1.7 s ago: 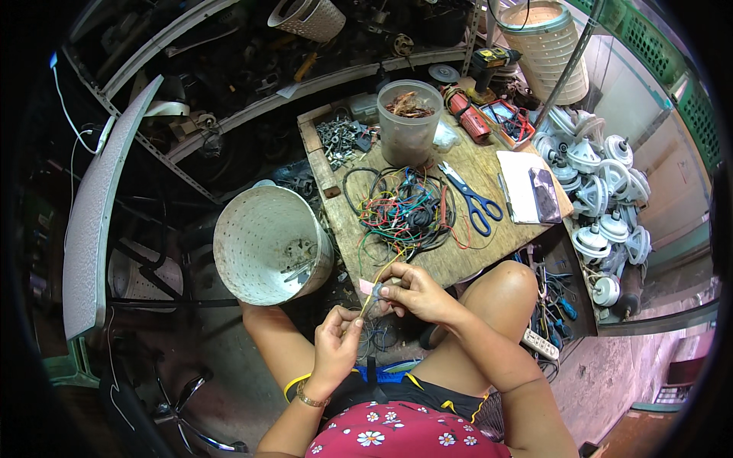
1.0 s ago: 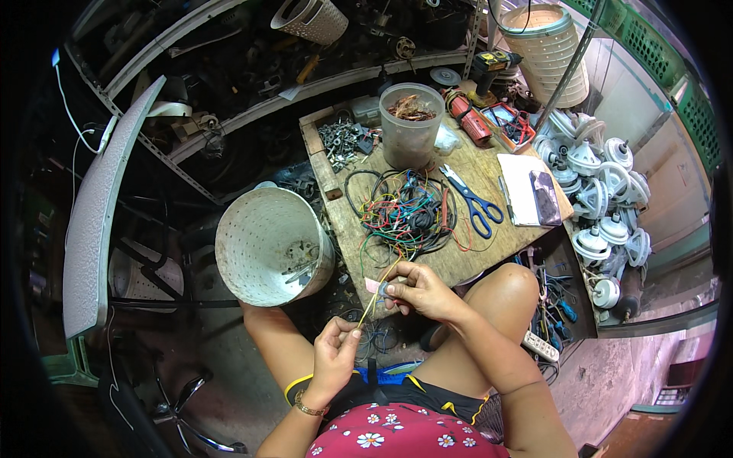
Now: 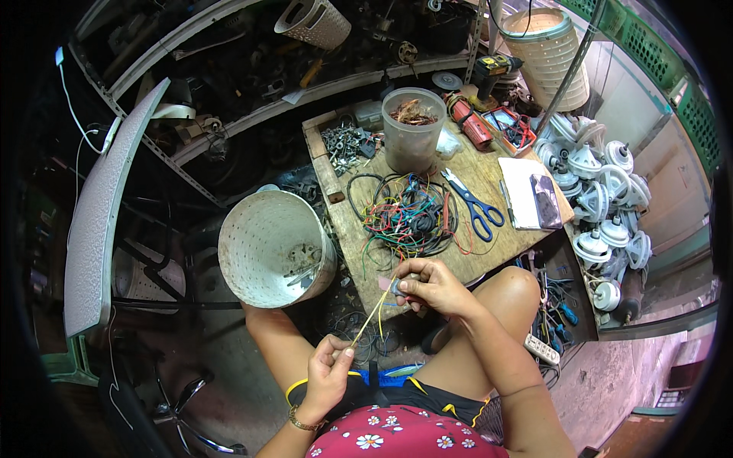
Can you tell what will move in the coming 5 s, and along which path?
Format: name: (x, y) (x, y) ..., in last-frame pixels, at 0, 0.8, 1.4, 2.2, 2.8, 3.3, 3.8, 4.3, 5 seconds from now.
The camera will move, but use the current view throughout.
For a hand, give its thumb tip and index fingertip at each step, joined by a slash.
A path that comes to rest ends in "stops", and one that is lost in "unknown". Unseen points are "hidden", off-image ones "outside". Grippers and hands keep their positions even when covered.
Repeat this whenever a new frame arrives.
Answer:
red and silver utility knife: (400, 289) (419, 281) (421, 293) (413, 267) (398, 298) stops
yellow insulated wire: (372, 314) (359, 314) (383, 298) (340, 295) (331, 292) (342, 307) (319, 314) (213, 308) hidden
left hand: (352, 348)/(352, 349) (340, 334)/(332, 323) (379, 296)/(384, 297) (313, 276)/(320, 275) (313, 278)/(322, 275) (283, 280)/(291, 282) (275, 264)/(280, 268) (177, 283)/(184, 286) (366, 299)/(376, 300)
right hand: (397, 281)/(392, 276) (394, 292)/(393, 288) (396, 296)/(394, 287) (399, 276)/(407, 251) (357, 304)/(341, 290) (373, 312)/(375, 309) (359, 349)/(370, 351) (441, 296)/(436, 320) (421, 266)/(415, 285)

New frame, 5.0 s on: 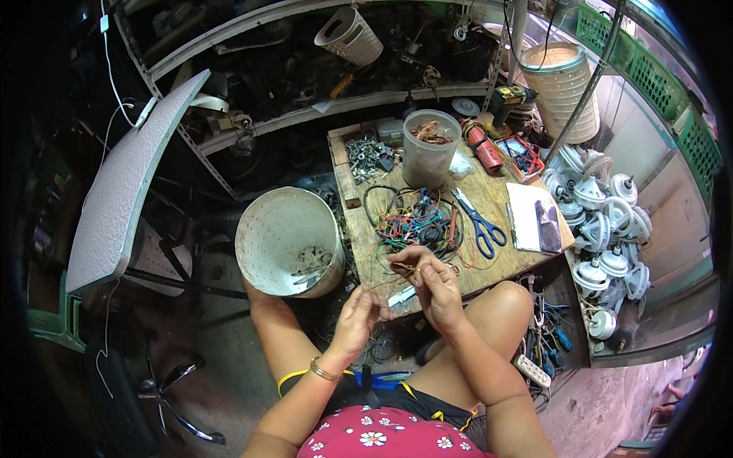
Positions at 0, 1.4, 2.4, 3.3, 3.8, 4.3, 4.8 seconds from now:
blue-handled scissors: (479, 222) (479, 222) (426, 303) (474, 239) (489, 241) stops
bare copper wire strands: (400, 273) (375, 301) (360, 319) (347, 335) (346, 300) (345, 284) (360, 278)
left hand: (372, 293)/(381, 296) (367, 300)/(366, 302) (341, 293)/(334, 286) (322, 307)/(314, 300) (335, 276)/(323, 265) (331, 273)/(324, 262) (359, 278)/(357, 271)
right hand: (426, 264)/(419, 282) (408, 271)/(411, 258) (427, 325)/(437, 285) (483, 266)/(486, 244) (395, 265)/(394, 247) (361, 298)/(362, 293) (377, 287)/(375, 279)

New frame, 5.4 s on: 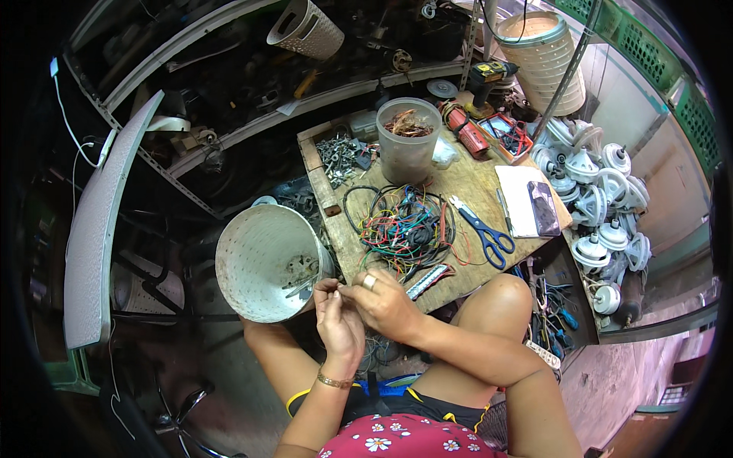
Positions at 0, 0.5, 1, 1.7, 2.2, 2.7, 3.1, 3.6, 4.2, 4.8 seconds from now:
red and silver utility knife: (427, 281) (427, 281) (427, 281) (427, 281) (427, 281) (427, 281) (427, 281) (427, 281) (427, 281) (421, 240)
bare copper wire strands: (338, 290) hidden hidden (386, 286) (430, 130) hidden hidden hidden hidden hidden
left hand: (335, 290)/(333, 281) (320, 285)/(325, 279) (332, 289)/(348, 257) (377, 274)/(381, 254) (441, 146)/(433, 116) (455, 243)/(457, 246) (443, 252)/(440, 260) (436, 263)/(443, 267) (360, 242)/(366, 252) (368, 254)/(369, 245)
right hand: (355, 300)/(346, 287) (337, 322)/(331, 295) (351, 284)/(352, 245) (374, 234)/(393, 191) (512, 202)/(457, 239) (466, 222)/(437, 318) (451, 235)/(421, 331) (445, 247)/(401, 340) (392, 309)/(391, 302) (426, 251)/(424, 240)

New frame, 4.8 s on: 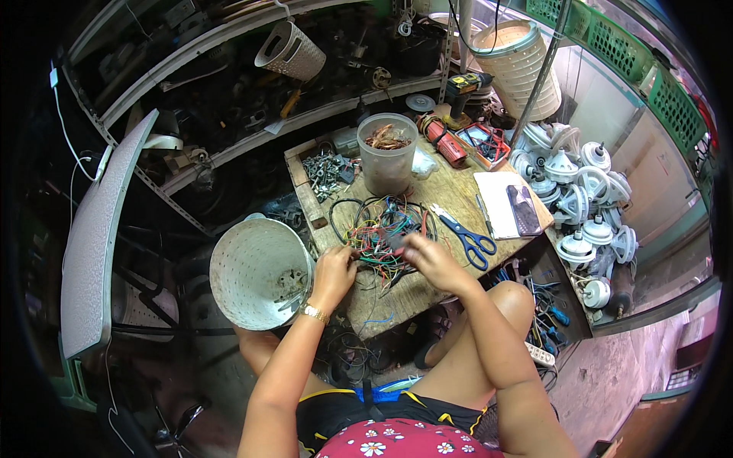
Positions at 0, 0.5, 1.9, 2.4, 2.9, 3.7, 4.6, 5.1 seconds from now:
red and silver utility knife: (401, 244) (465, 216) (420, 257) (478, 206) (438, 243) (381, 293) (354, 311) (337, 336)
gray insulated wire: hidden hidden (372, 296) (372, 302) (378, 285) (346, 281) (331, 325) (334, 349)
left hand: (354, 263)/(355, 254) (375, 274)/(379, 266) (366, 251)/(365, 252) (375, 246)/(378, 228) (381, 268)/(384, 268) (357, 288)/(358, 276) (327, 344)/(322, 338) (327, 360)/(330, 358)
right hand: (408, 255)/(406, 246) (455, 208)/(452, 195) (390, 251)/(389, 250) (442, 211)/(443, 208) (413, 256)/(411, 250) (372, 282)/(369, 278) (339, 311)/(338, 315) (339, 346)/(349, 332)

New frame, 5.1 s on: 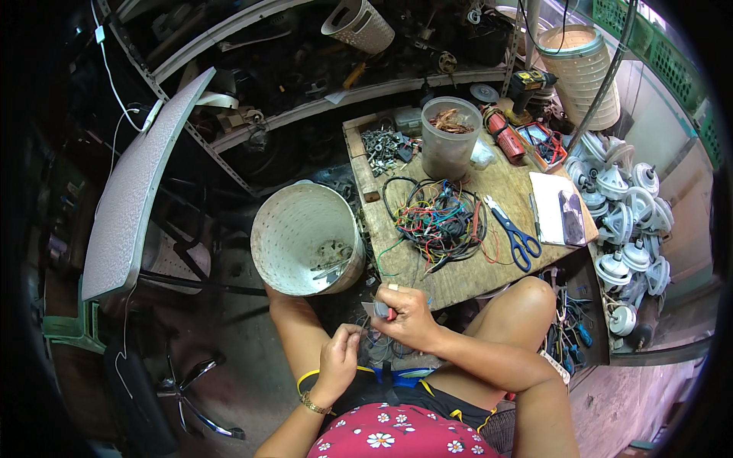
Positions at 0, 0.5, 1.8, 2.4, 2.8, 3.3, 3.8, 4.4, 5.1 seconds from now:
red and silver utility knife: (384, 310) (419, 253) (386, 304) (383, 309) (384, 309) (386, 306) (390, 300) (396, 293) (433, 299)
gray insulated wire: (366, 324) (385, 309) (384, 284) (383, 288) (383, 292) (379, 308) (378, 310) (377, 313) (369, 317)
left hand: (357, 334)/(360, 333) (379, 317)/(382, 316) (374, 302)/(379, 308) (374, 304)/(381, 310) (372, 310)/(381, 312) (372, 319)/(375, 321) (369, 328)/(373, 331) (363, 338)/(366, 342) (348, 344)/(352, 348)
right hand: (374, 322)/(387, 310) (409, 259)/(423, 260) (383, 304)/(380, 299) (381, 310)/(380, 302) (382, 308)/(378, 303) (383, 304)/(380, 300) (388, 300)/(386, 297) (394, 291)/(389, 288) (410, 271)/(400, 263)

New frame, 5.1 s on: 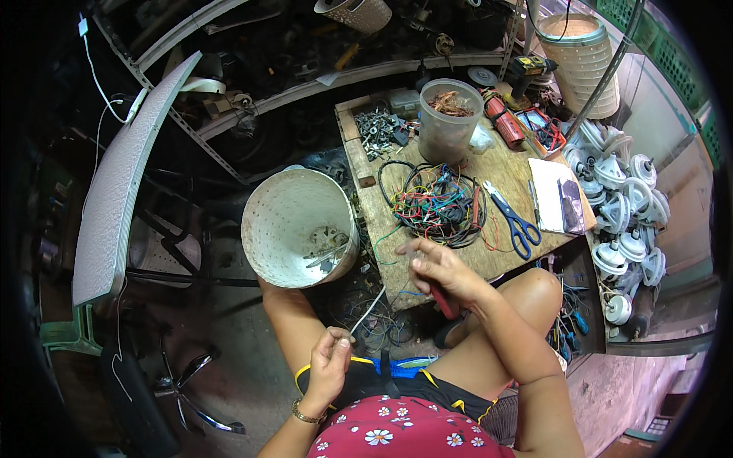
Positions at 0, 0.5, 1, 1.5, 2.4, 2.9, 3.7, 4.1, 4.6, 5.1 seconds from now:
red and silver utility knife: (435, 291) (392, 297) (395, 299) (396, 301) (400, 293) (418, 253) (448, 267) (466, 275) stops
gray insulated wire: (368, 310) (378, 311) (382, 307) (385, 308) (374, 308) (373, 293) hidden hidden hidden hidden
left hand: (347, 339)/(352, 342) (366, 332)/(370, 316) (380, 308)/(378, 308) (385, 307)/(384, 306) (381, 305)/(380, 303) (366, 296)/(372, 300) (379, 286)/(372, 274) (383, 275)/(381, 266) (374, 282)/(369, 285) (394, 283)/(392, 268)
right hand: (412, 263)/(400, 253) (388, 296)/(388, 294) (390, 299)/(389, 294) (391, 302)/(390, 296) (394, 293)/(389, 277) (417, 244)/(422, 226) (420, 269)/(389, 262) (413, 283)/(385, 266) (416, 272)/(390, 254) (419, 269)/(385, 269)

